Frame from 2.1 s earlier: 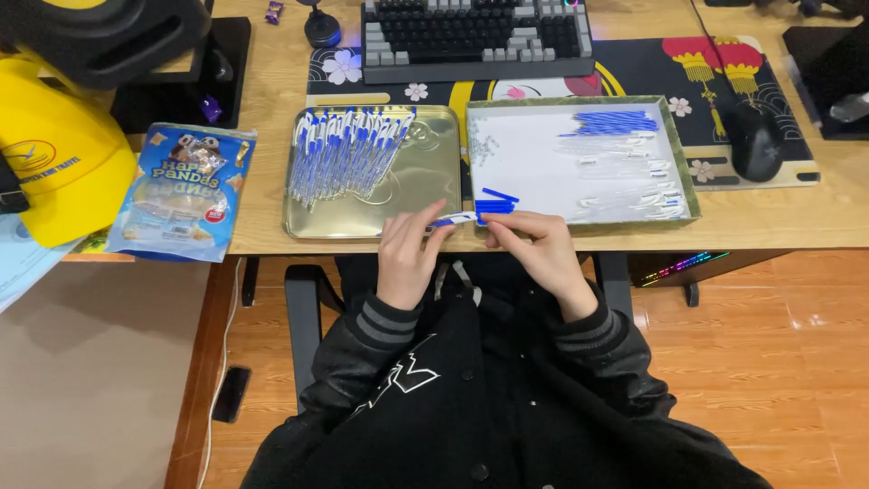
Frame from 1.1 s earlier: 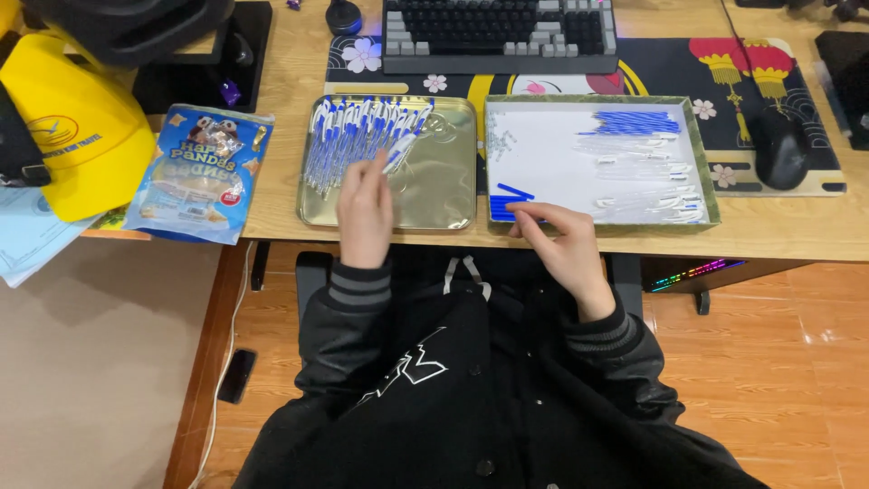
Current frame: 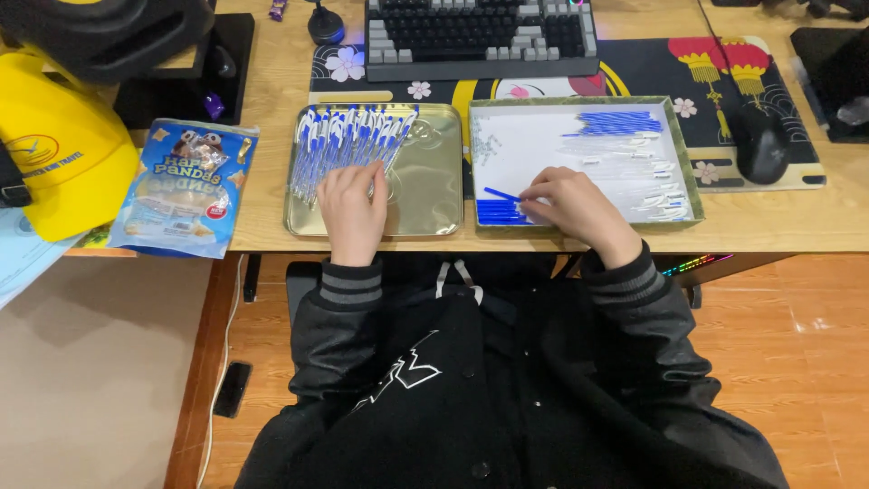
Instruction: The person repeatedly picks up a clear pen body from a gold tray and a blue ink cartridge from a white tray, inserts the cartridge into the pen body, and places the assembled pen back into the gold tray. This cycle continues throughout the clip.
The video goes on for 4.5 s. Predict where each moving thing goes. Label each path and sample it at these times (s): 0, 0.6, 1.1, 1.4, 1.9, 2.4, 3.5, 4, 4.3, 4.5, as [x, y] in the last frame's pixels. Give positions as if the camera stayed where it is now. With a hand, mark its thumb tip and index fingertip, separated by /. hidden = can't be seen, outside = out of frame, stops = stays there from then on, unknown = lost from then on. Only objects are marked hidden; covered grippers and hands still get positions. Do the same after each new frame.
clear pen body with white clip: hidden hidden [608, 173] [600, 168] [447, 231] [418, 217] [454, 234] stops
left hand: [381, 172]/[384, 168] [391, 181]/[396, 175] [397, 182]/[402, 176] [410, 186]/[414, 180] [450, 209]/[471, 214] [422, 206]/[426, 213] [469, 237]/[468, 225] [467, 232]/[465, 221] stops
right hand: [524, 207]/[522, 201] [536, 193]/[533, 184] [596, 186]/[593, 175] [592, 176]/[591, 169] [453, 282]/[443, 282] [520, 124]/[522, 132] [478, 224]/[467, 222] stops

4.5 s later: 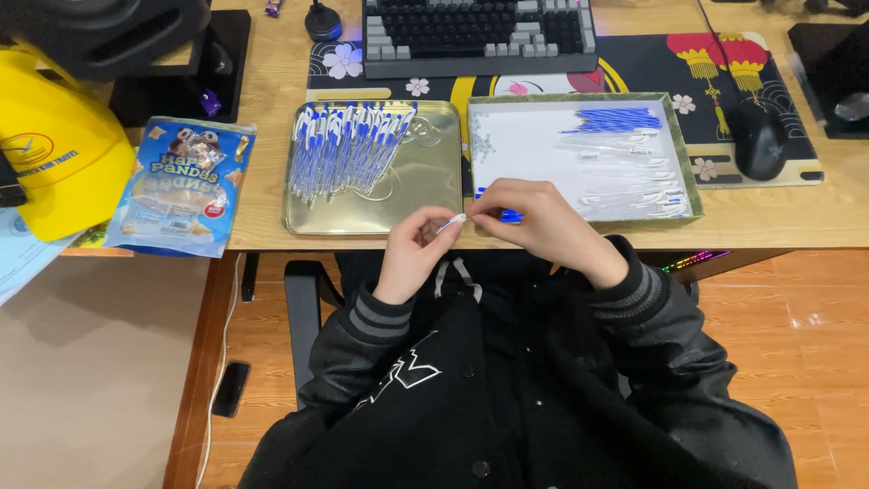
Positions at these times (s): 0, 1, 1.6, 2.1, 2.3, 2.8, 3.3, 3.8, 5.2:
clear pen body with white clip: [447, 225] [448, 230] [455, 228] [445, 223] [444, 229] [449, 241] [439, 231] [440, 235] [452, 246]
thin blue ink cartridge: hidden hidden hidden [553, 142] [533, 176] [516, 197] [450, 224] hidden hidden
short blue plastic pen plunger: [494, 189] [494, 189] [494, 189] [494, 189] [494, 189] [494, 189] [494, 189] [494, 191] [491, 228]
left hand: [462, 225]/[460, 215] [466, 229]/[468, 218] [469, 229]/[474, 223] [456, 221]/[468, 202] [459, 225]/[469, 209] [472, 236]/[477, 222] [459, 227]/[463, 216] [464, 228]/[471, 216] [477, 239]/[480, 228]
right hand: [476, 220]/[464, 218] [533, 149]/[532, 143] [624, 120]/[620, 113] [563, 157]/[540, 148] [538, 185]/[514, 169] [510, 205]/[497, 197] [515, 176]/[503, 161] [494, 189]/[491, 186] [490, 231]/[489, 213]

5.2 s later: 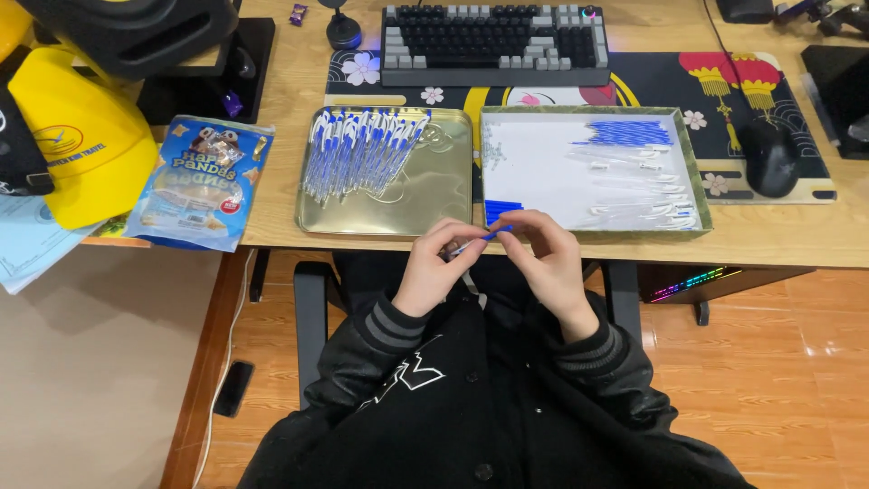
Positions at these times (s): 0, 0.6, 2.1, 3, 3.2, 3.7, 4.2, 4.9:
clear pen body with white clip: [460, 249] [459, 246] [461, 223] [439, 222] [389, 177] [310, 143] hidden hidden
short blue plastic pen plunger: [500, 232] [495, 232] [484, 219] hidden hidden hidden hidden hidden
clear pen body with white clip: hidden hidden hidden hidden hidden hidden [621, 178] [490, 205]
left hand: [485, 243]/[488, 231] [485, 241]/[486, 229] [466, 228]/[467, 216] [453, 224]/[449, 204] [402, 180]/[392, 174] [329, 152]/[321, 135] [412, 195]/[424, 186] [475, 218]/[483, 198]
right hand: [498, 234]/[498, 217] [502, 228]/[506, 216] [493, 227]/[487, 211] [486, 240]/[470, 207] [510, 224]/[499, 190] [531, 209]/[514, 200] [611, 182]/[609, 178] [522, 213]/[522, 197]

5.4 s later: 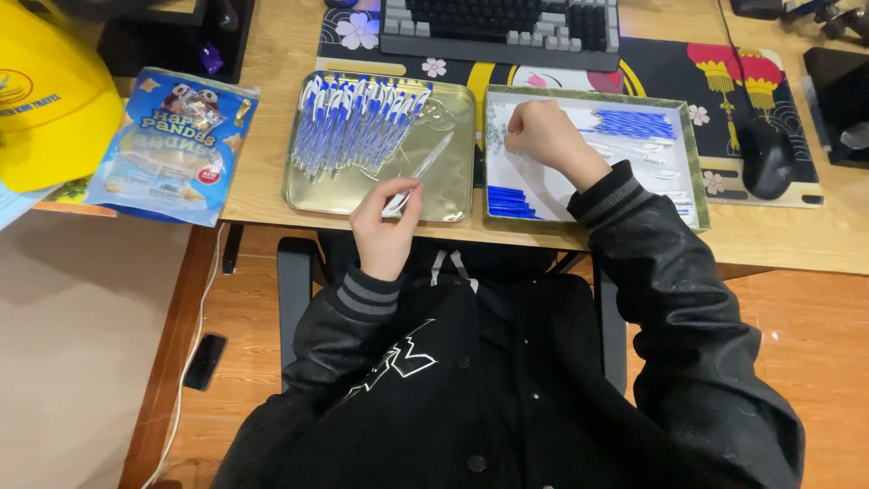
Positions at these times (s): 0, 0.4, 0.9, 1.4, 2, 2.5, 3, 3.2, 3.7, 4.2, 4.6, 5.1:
clear pen body with white clip: [420, 173] [417, 178] [422, 179] [423, 196] [423, 223] [461, 224] [479, 247] [475, 244] [470, 249] [471, 252] [471, 244] [465, 239]
left hand: [419, 188]/[418, 183] [422, 194]/[421, 184] [424, 193]/[425, 185] [424, 195]/[427, 190] [439, 208]/[424, 224] [471, 225]/[484, 211] [498, 249]/[506, 240] [490, 244]/[500, 235] [494, 247]/[504, 240] [495, 252]/[502, 242] [492, 246]/[497, 233] [485, 238]/[494, 227]
right hand: [504, 144]/[511, 131] [517, 142]/[522, 142] [520, 130]/[506, 125] [524, 114]/[530, 137] [546, 132]/[537, 121] [522, 182]/[507, 167] [510, 242]/[516, 235] [511, 244]/[512, 238] [502, 249]/[505, 243] [495, 249]/[502, 247] [495, 245]/[501, 237] [523, 214]/[515, 203]

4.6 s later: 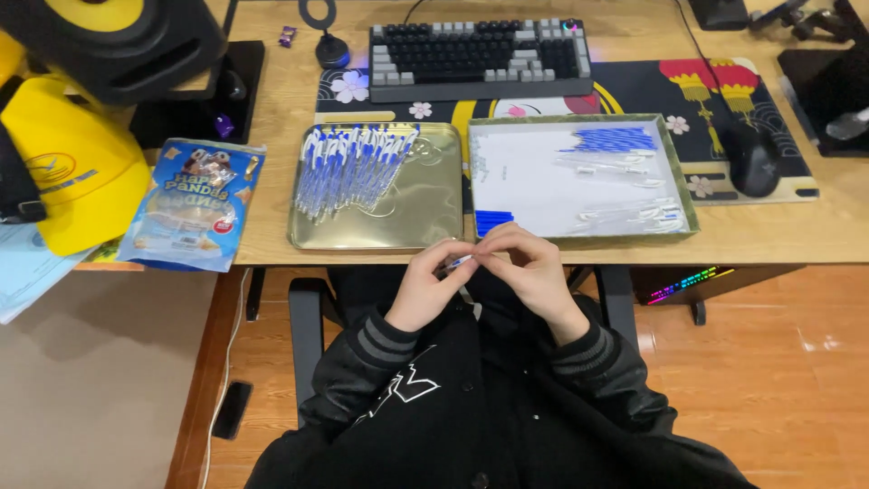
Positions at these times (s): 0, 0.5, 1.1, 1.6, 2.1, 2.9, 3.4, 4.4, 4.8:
clear pen body with white clip: [458, 262] [452, 258] [437, 247] [435, 252] [442, 253] stops
thin blue ink cartridge: hidden hidden hidden [583, 106] [515, 205] [482, 219] hidden hidden hidden
short blue plastic pen plunger: hidden hidden hidden hidden hidden hidden [488, 212] [492, 203] [489, 195]
left hand: [477, 262]/[481, 250] [471, 256]/[478, 244] [448, 239]/[457, 232] [455, 244]/[466, 238] [460, 249]/[468, 234] stops
right hand: [477, 260]/[480, 252] [498, 228]/[489, 219] [625, 135]/[623, 136] [586, 127]/[582, 101] [506, 210]/[499, 206] [478, 223]/[478, 214] [502, 187]/[496, 185] [503, 207]/[499, 202] [495, 210]/[484, 198]

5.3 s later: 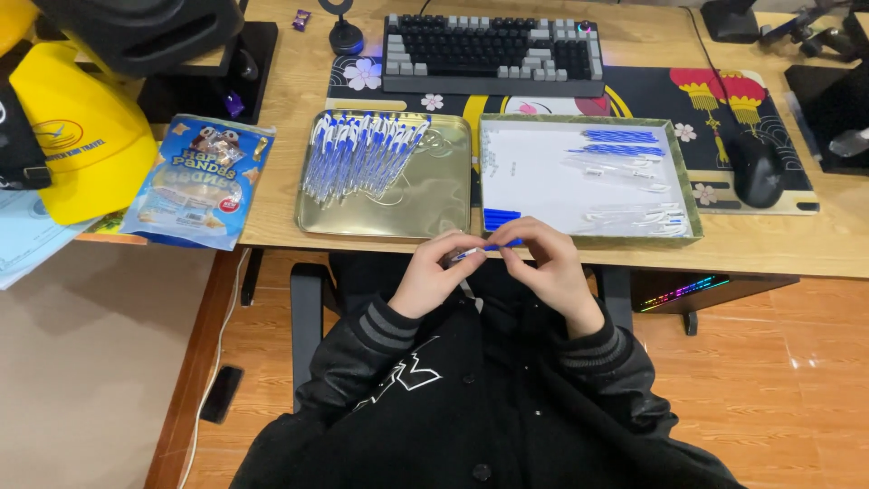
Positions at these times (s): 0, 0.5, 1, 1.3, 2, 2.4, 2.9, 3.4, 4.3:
clear pen body with white clip: [462, 255] [458, 253] [456, 251] [455, 249] [455, 252] [456, 255] [464, 247] [460, 229] [476, 243]
short blue plastic pen plunger: [500, 246] [496, 243] [491, 240] [491, 237] [489, 241] [486, 244] [481, 249] [489, 224] [507, 244]
left hand: [484, 255]/[489, 244] [480, 252]/[483, 241] [479, 248]/[483, 237] [475, 247]/[480, 235] [478, 249]/[484, 238] [481, 251]/[487, 238] [483, 254]/[478, 218] [459, 232]/[461, 214] [473, 249]/[476, 236]
right hand: [496, 251]/[495, 241] [493, 249]/[490, 238] [500, 240]/[495, 229] [499, 239]/[500, 216] [498, 242]/[492, 232] [490, 245]/[487, 236] [487, 252]/[480, 244] [497, 237]/[490, 214] [551, 235]/[597, 174]

